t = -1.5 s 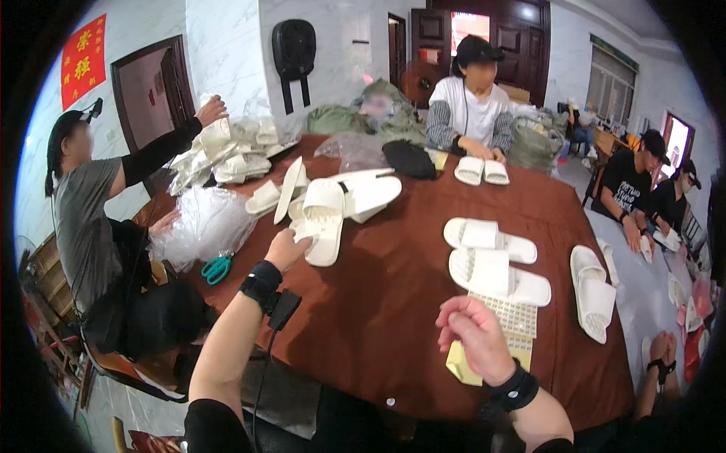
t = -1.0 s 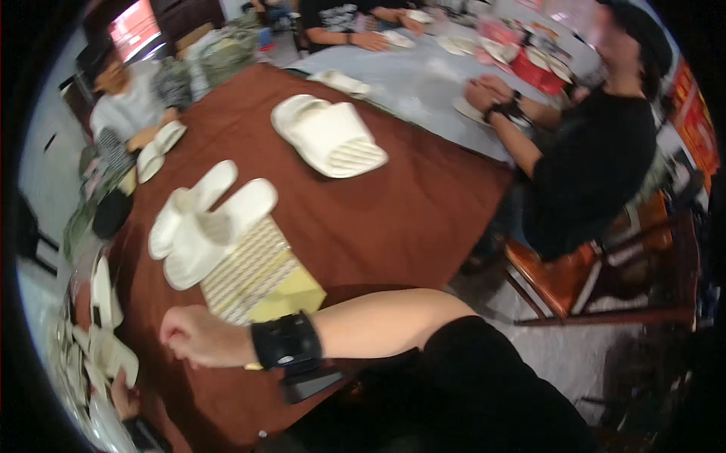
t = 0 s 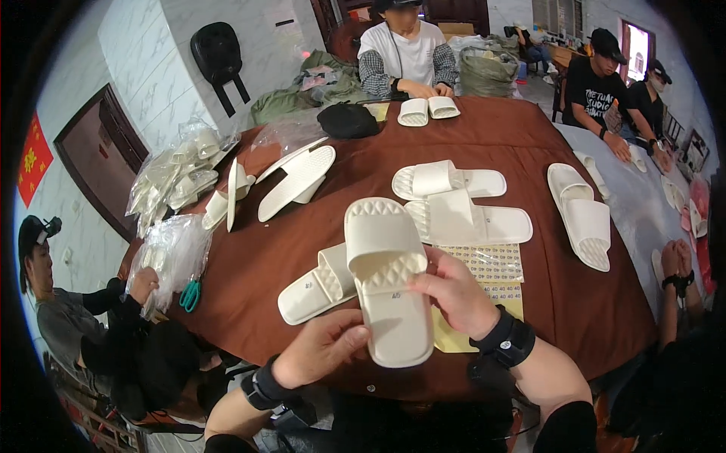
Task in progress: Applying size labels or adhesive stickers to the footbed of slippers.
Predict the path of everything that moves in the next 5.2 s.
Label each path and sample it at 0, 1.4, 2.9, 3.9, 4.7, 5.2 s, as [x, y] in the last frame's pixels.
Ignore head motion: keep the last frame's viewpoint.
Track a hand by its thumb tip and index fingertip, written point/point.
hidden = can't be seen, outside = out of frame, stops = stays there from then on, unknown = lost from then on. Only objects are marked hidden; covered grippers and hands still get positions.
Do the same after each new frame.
left hand: [369, 333]/[376, 324] [343, 342]/[326, 314] [329, 316]/[328, 311] [342, 325]/[334, 315] [337, 337]/[334, 325] [336, 330]/[334, 325]
right hand: [410, 278]/[399, 251] [413, 284]/[413, 259] [393, 322]/[376, 310] [386, 345]/[372, 340] stops

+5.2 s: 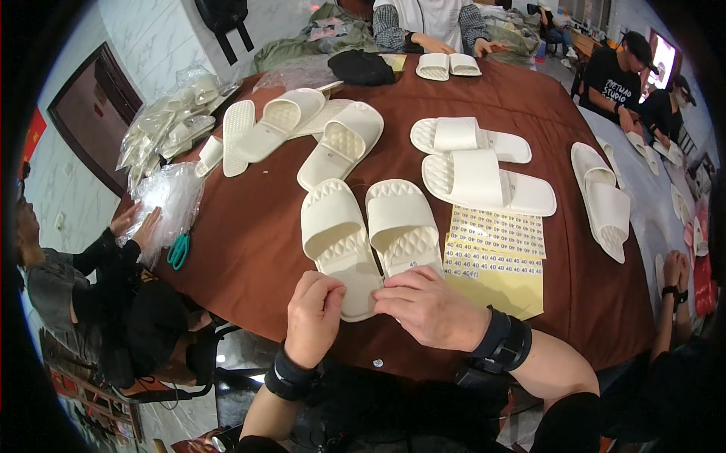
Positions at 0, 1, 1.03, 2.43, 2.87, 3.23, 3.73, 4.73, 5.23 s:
yellow size sticker sheet: [497, 282] [497, 282] [497, 282] [497, 282] [497, 282] [477, 286] [477, 288] [480, 292] [491, 297]
left hand: [340, 294]/[339, 289] [370, 380]/[371, 370] [371, 383]/[370, 371] [349, 315]/[349, 301] stops
right hand: [398, 316]/[381, 307] [400, 308]/[382, 301] [401, 306]/[383, 299] [479, 275]/[476, 262] [479, 273]/[475, 260] [478, 275]/[473, 260] [477, 271]/[473, 257] [484, 276]/[479, 264] [488, 288]/[480, 276]

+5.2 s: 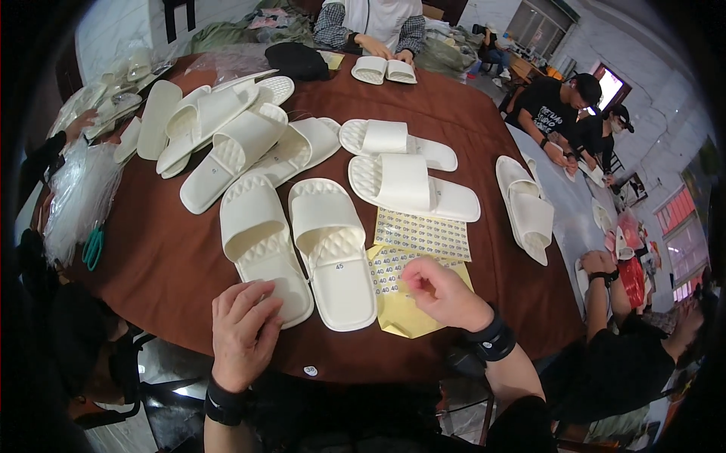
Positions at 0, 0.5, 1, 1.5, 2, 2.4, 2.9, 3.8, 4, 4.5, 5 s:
white slipper: [332, 254] [332, 254] [332, 254] [332, 254] [333, 262] [327, 260] [521, 102] hidden hidden hidden hidden
white slipper: [262, 249] [262, 249] [262, 249] [262, 249] [262, 249] [262, 249] [460, 121] hidden hidden hidden hidden
white slipper: [234, 157] [234, 157] [234, 157] [234, 157] [234, 157] [234, 157] [234, 157] [245, 151] [257, 171] [289, 274] [253, 228]
white slipper: [295, 151] [295, 151] [295, 151] [295, 151] [295, 151] [295, 151] [295, 151] [295, 151] [295, 151] [295, 151] [305, 271]
round 40 size sticker: [403, 282] [306, 283] [266, 278] [270, 274] hidden hidden hidden hidden hidden hidden hidden
round 45 size sticker: hidden [215, 171] [215, 171] [215, 171] hidden hidden hidden hidden hidden [249, 294] [219, 263]
left hand: [272, 320]/[273, 306] [277, 317]/[268, 299] [283, 316]/[267, 296] [283, 320]/[269, 297] [271, 317]/[268, 293] [260, 305]/[260, 286] [242, 296]/[239, 278] [235, 203]/[212, 170] [240, 222]/[217, 179] [255, 351]/[230, 279] [230, 308]/[202, 253]
right hand: [415, 290]/[407, 278] [321, 287]/[313, 275] [277, 278]/[272, 271] [272, 266]/[270, 257] [306, 232]/[300, 214] [325, 217]/[318, 204] [537, 92]/[534, 79] [478, 212]/[475, 188] [442, 233]/[436, 205] [375, 284]/[370, 217] [352, 269]/[351, 226]

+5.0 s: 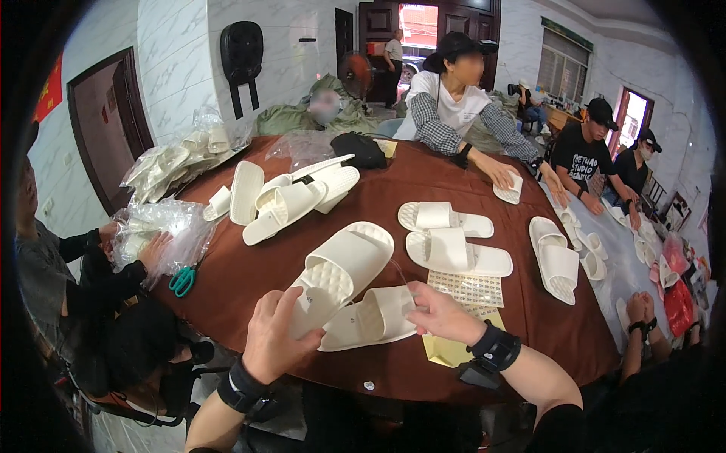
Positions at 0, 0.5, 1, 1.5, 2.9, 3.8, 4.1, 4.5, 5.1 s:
white slipper: [338, 277] [329, 282] [331, 295] [338, 302] [341, 310] stops
white slipper: [371, 318] [375, 314] [376, 312] [386, 308] [390, 312] stops
round 45 size sticker: [310, 300] [304, 306] [329, 312] [341, 318] hidden hidden hidden hidden hidden
left hand: [313, 333]/[300, 290] [311, 336]/[296, 301] [337, 355]/[325, 327] [351, 365]/[343, 340] [344, 324]/[343, 322] [339, 325]/[340, 321] stops
right hand: [407, 313]/[407, 283] [398, 287]/[395, 270] [404, 297]/[398, 284] [400, 334]/[390, 318] [407, 336]/[398, 324] [409, 335]/[399, 323] [409, 336]/[399, 323] [408, 336]/[399, 323] [396, 346]/[387, 331]

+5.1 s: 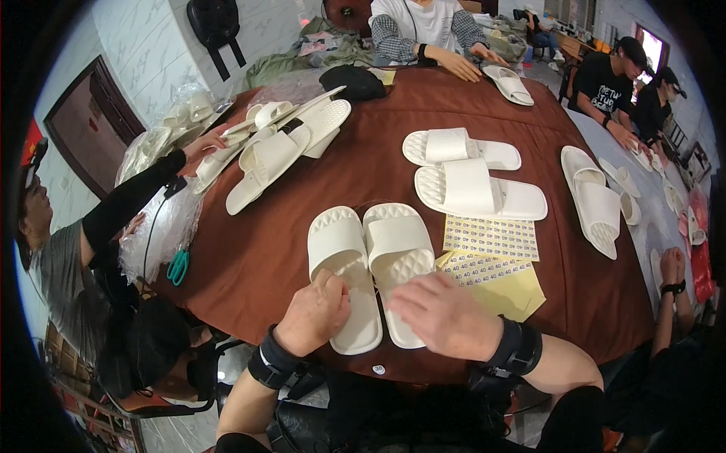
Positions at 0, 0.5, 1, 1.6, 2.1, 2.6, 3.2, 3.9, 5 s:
round 45 size sticker: hidden hidden hidden hidden hidden [339, 305] [333, 324] [425, 347] [429, 347]
left hand: [343, 299]/[340, 290] [340, 301]/[337, 295] [343, 302]/[343, 296] [343, 302]/[341, 296] [340, 306]/[339, 300] [334, 308]/[331, 304] [330, 329]/[331, 326] [424, 353]/[420, 347] [342, 307]/[342, 297]
right hand: [410, 318]/[397, 301] [389, 353]/[370, 335] [390, 352]/[370, 334] [389, 354]/[370, 334] [390, 353]/[372, 335] [389, 353]/[370, 335] [388, 355]/[369, 334] [395, 344]/[374, 313] [394, 336]/[381, 313]

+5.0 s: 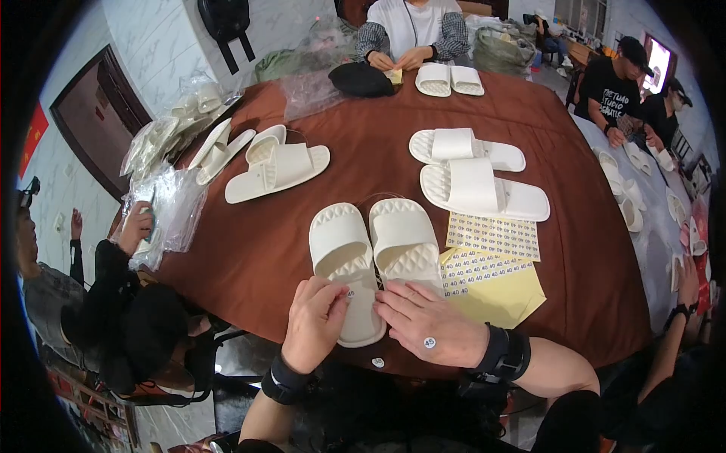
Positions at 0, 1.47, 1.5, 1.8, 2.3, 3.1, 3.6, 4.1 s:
round 45 size sticker: [351, 293] hidden hidden [351, 290] [340, 288] [338, 313] stops
left hand: [344, 300]/[344, 289] [347, 301]/[346, 292] [347, 301]/[347, 292] [345, 295]/[345, 290] [337, 293]/[336, 285] [325, 341]/[336, 320] [318, 341]/[337, 314] [319, 337]/[337, 319]

